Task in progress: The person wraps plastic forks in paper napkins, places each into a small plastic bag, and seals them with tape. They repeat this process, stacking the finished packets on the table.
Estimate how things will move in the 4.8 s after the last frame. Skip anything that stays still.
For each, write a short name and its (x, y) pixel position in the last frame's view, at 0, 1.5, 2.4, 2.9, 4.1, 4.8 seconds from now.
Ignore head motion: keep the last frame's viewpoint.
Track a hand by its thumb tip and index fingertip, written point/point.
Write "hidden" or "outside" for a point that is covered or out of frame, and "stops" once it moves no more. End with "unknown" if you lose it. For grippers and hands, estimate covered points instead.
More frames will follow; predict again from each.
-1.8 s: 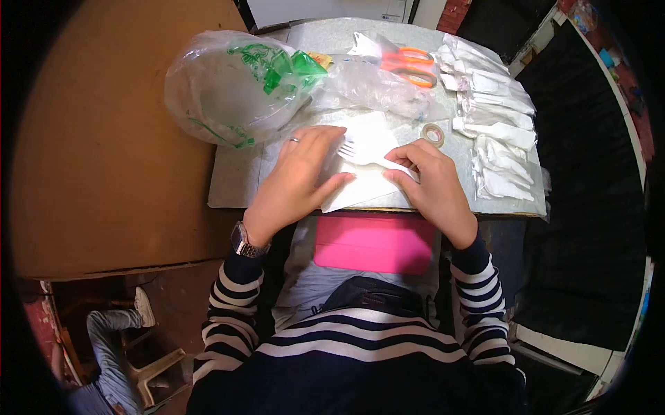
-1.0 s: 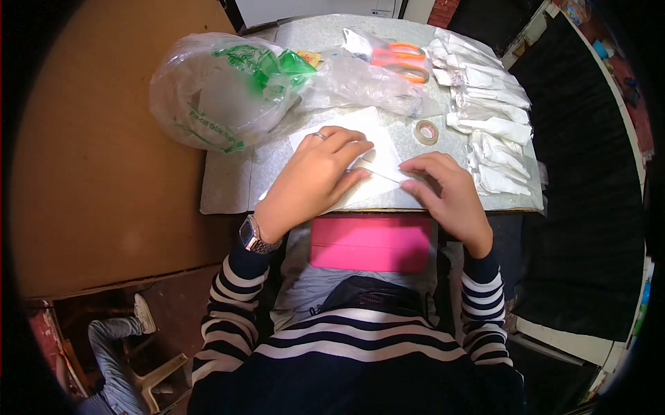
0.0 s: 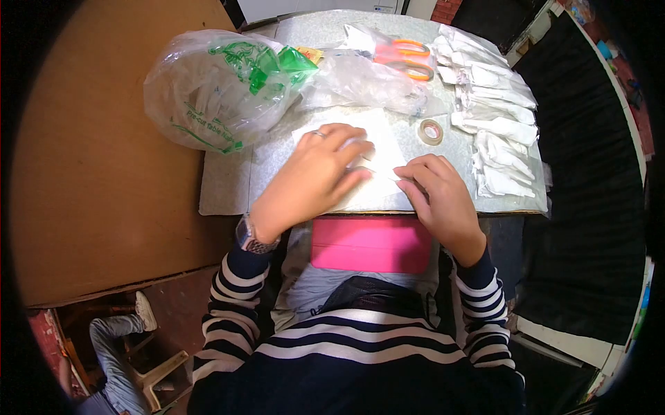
white plastic fork: (380, 171) (366, 165) hidden hidden hidden hidden
white paper napkin: (378, 158) (358, 160) (358, 156) (352, 157) (360, 150) (368, 152)
left hand: (366, 174)/(370, 147) (331, 141)/(321, 104) (339, 148)/(341, 114) (313, 164)/(335, 148) (333, 154)/(337, 143) (339, 155)/(340, 144)
right hand: (407, 185)/(401, 171) (411, 189)/(395, 171) (380, 191)/(360, 163) (379, 189)/(360, 163) (370, 193)/(375, 179) (374, 184)/(380, 162)

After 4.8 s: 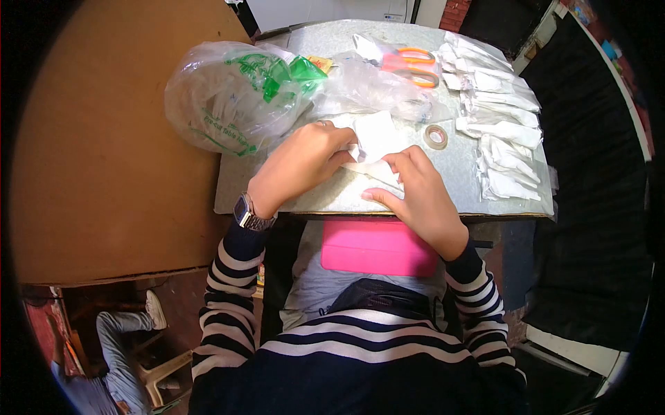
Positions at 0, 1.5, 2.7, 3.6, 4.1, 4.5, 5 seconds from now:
left hand: (347, 158)/(348, 148) (356, 148)/(350, 130) (336, 126)/(325, 122) (346, 151)/(342, 142) (348, 146)/(341, 122) (351, 151)/(339, 141) (347, 155)/(356, 137)
right hand: (380, 185)/(386, 165) (396, 172)/(380, 162) (356, 197)/(364, 164) stops

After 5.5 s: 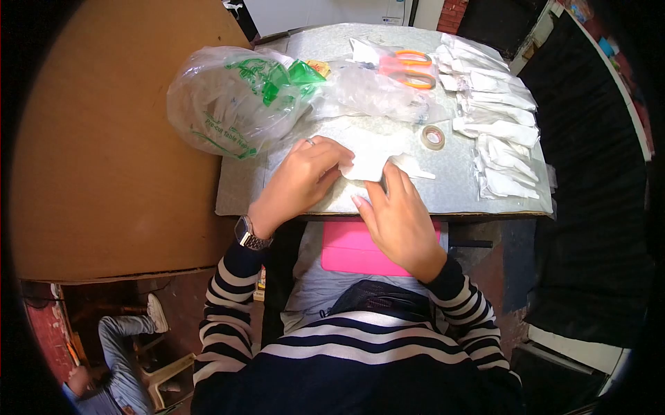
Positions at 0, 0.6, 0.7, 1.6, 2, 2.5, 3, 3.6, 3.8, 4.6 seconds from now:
white paper napkin: (372, 159) (373, 161) (375, 162) (373, 169) (373, 176) (370, 179) (367, 177) (375, 165) (376, 163) (367, 130)
left hand: (334, 173)/(348, 160) (333, 173)/(356, 158) (332, 172)/(357, 156) (333, 172)/(359, 160) (333, 174)/(361, 162) (331, 176)/(355, 170) (326, 182)/(344, 175) (370, 174)/(366, 157) (370, 173)/(364, 153) (353, 133)/(353, 89)
right hand: (360, 202)/(371, 182) (394, 182)/(399, 166) (395, 177)/(399, 159) (399, 163)/(391, 153) (400, 169)/(397, 161) (398, 182)/(393, 175) (388, 174)/(392, 163) (386, 170)/(390, 159) (387, 167)/(391, 156) (385, 140)/(390, 125)

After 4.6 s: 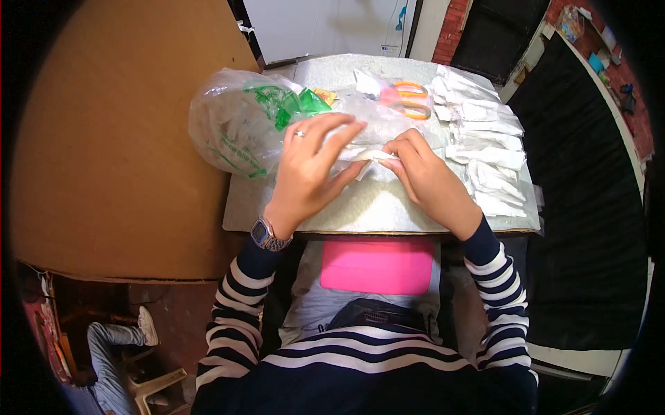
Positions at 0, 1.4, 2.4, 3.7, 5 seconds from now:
white paper napkin: (371, 157) (359, 173) (355, 168) (390, 220) (393, 209)
left hand: (358, 159)/(361, 121) (347, 178)/(326, 163) (325, 183)/(325, 152) (374, 216)/(341, 173) (379, 211)/(360, 176)
right hand: (386, 166)/(391, 153) (382, 197)/(387, 176) (375, 195)/(381, 178) (401, 209)/(395, 174) (388, 216)/(390, 182)

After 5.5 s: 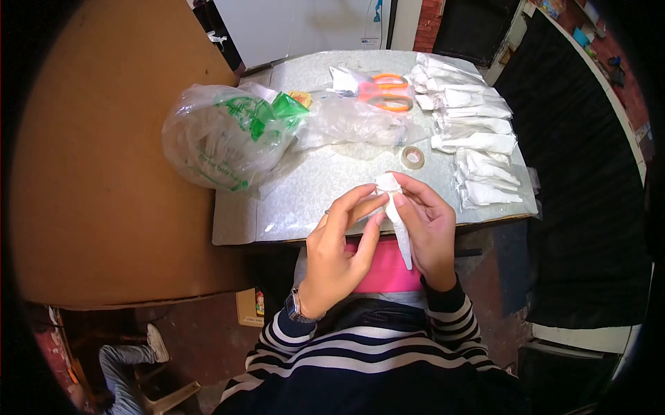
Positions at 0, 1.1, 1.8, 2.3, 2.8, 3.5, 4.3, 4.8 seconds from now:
white paper napkin: (396, 216) hidden (431, 53) (417, 59) (416, 63) (411, 65) (411, 65) (406, 70)
small clear plastic bag: hidden hidden hidden (372, 83) (363, 74) (360, 83) (350, 74) (332, 76)

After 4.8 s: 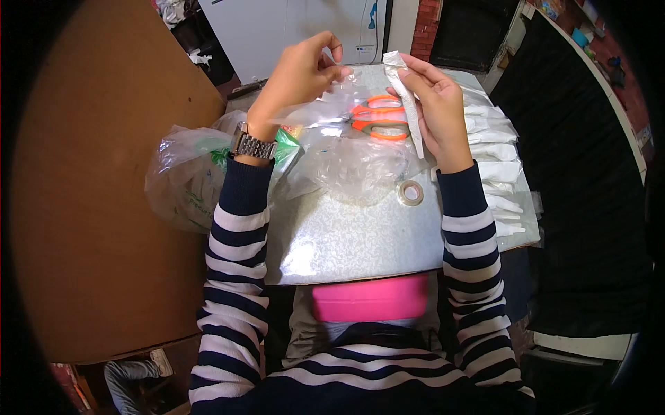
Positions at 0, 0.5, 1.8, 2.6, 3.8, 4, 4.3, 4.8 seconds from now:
white paper napkin: (405, 99) (403, 104) (397, 116) (387, 126) (380, 136) (377, 139) stops
small clear plastic bag: (322, 107) (340, 120) (322, 162) (307, 195) (323, 168) (324, 172) (325, 177) (325, 179)
left hand: (346, 71)/(335, 63) (370, 84)/(356, 79) (340, 126)/(331, 115) (339, 132)/(325, 126) (350, 139)/(334, 122) (353, 141)/(336, 125) (354, 147)/(340, 129) (356, 148)/(341, 130)
right hand: (401, 71)/(395, 56) (396, 77)/(385, 64) (387, 97)/(375, 85) (378, 108)/(364, 94) (381, 129)/(366, 120) (382, 133)/(365, 124) (382, 135)/(364, 128) (382, 136)/(364, 130)

